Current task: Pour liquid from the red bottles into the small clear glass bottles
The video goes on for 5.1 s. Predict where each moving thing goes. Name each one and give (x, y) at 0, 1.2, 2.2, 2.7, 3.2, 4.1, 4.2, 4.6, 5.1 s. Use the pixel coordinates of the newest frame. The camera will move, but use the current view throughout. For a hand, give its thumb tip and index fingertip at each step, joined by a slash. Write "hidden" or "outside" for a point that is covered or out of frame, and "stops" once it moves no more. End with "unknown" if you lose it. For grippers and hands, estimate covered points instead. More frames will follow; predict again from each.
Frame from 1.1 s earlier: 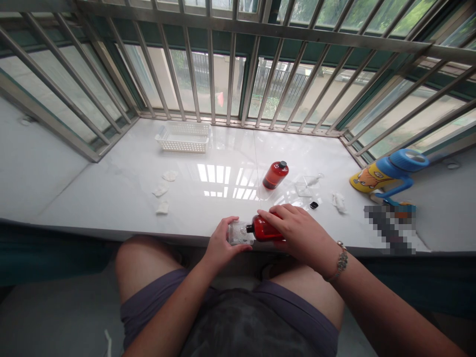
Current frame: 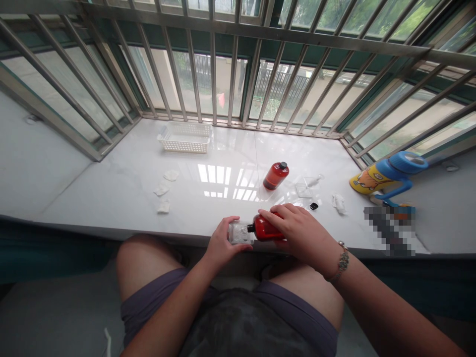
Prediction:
right hand: (279, 235)/(260, 214) (280, 233)/(260, 213) (281, 232)/(261, 213) (282, 232)/(261, 214) (282, 231)/(261, 214) (283, 229)/(263, 213) stops

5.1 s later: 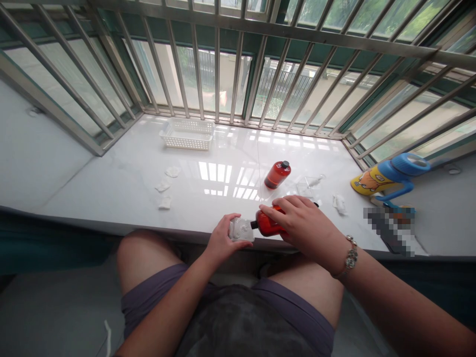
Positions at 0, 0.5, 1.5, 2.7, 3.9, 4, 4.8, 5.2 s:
right hand: (283, 224)/(262, 209) (279, 220)/(258, 209) (279, 217)/(259, 208) (276, 214)/(257, 206) (274, 214)/(255, 207) (274, 214)/(255, 206) (273, 230)/(263, 205) (273, 227)/(284, 204)

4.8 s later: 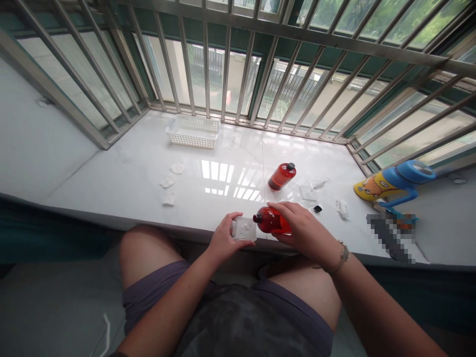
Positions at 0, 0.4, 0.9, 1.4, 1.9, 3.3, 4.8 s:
red bottle: (273, 220) (284, 218) (276, 211) (276, 211) (276, 211) (285, 212) (287, 213)
small clear glass bottle: (244, 229) (246, 225) (239, 208) stops
black bottle cap: (318, 208) (318, 208) (318, 208) (319, 207) (315, 207) (294, 205) (291, 207)
left hand: (254, 245)/(241, 216) (254, 239)/(241, 212) (243, 219)/(233, 198) (235, 217)/(226, 194) (230, 210)/(236, 208) (287, 222)/(294, 198) (285, 220)/(296, 202)
right hand: (277, 230)/(267, 206) (276, 228)/(288, 206) (272, 223)/(288, 200) (317, 212)/(323, 208) (312, 209)/(313, 205) (292, 211)/(293, 201) (287, 212)/(298, 201)

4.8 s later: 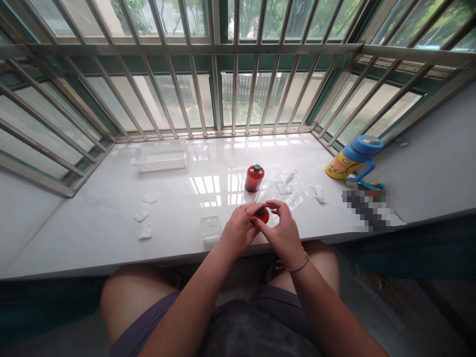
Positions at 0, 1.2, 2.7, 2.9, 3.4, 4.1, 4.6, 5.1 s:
red bottle: (260, 217) (259, 214) (263, 200) stops
small clear glass bottle: (210, 229) (210, 229) (219, 232) stops
black bottle cap: (261, 211) (260, 206) (267, 190) stops
white pump top with tube: (318, 194) (318, 194) (323, 196) (282, 213) (235, 232) (216, 229) stops
left hand: (260, 225)/(263, 206) (260, 232)/(256, 203) (222, 240)/(214, 217) (224, 244)/(213, 218) (221, 242)/(214, 224) stops
right hand: (258, 217)/(266, 204) (256, 221)/(267, 200) (315, 204)/(320, 194) (280, 218)/(282, 207) (238, 238)/(233, 225) (215, 246)/(226, 208) (220, 242)/(234, 214) (219, 249)/(232, 215)

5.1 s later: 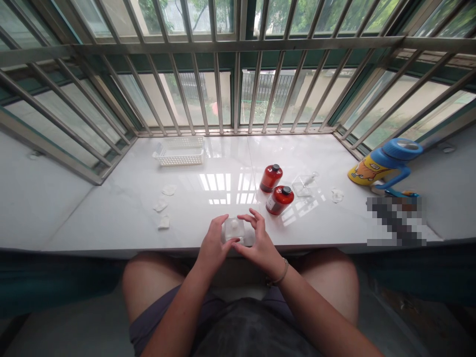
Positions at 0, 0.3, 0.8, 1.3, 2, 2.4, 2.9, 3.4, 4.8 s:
small clear glass bottle: (234, 230) (235, 230) (232, 230) (232, 230) (292, 232) (317, 208) stops
white pump top with tube: (235, 225) (236, 225) (237, 225) (237, 226) (299, 227) (325, 202) (321, 208) stops
red bottle: (271, 178) (271, 178) (271, 178) (271, 178) (271, 178) (271, 178) (271, 178) (261, 178) (203, 204)
left hand: (233, 237)/(228, 217) (231, 236)/(228, 217) (234, 236)/(228, 217) (233, 235)/(228, 218) (224, 277)/(229, 277) (187, 288)/(195, 282) (180, 280)/(182, 280) (188, 267)/(188, 278) (203, 267)/(202, 275)
right hand: (234, 245)/(249, 213) (237, 241)/(250, 215) (236, 227)/(240, 218) (234, 227)/(239, 224) (296, 227)/(304, 225) (321, 203)/(332, 200) (300, 177)/(301, 173) (257, 167)/(261, 168) (281, 174)/(286, 169)

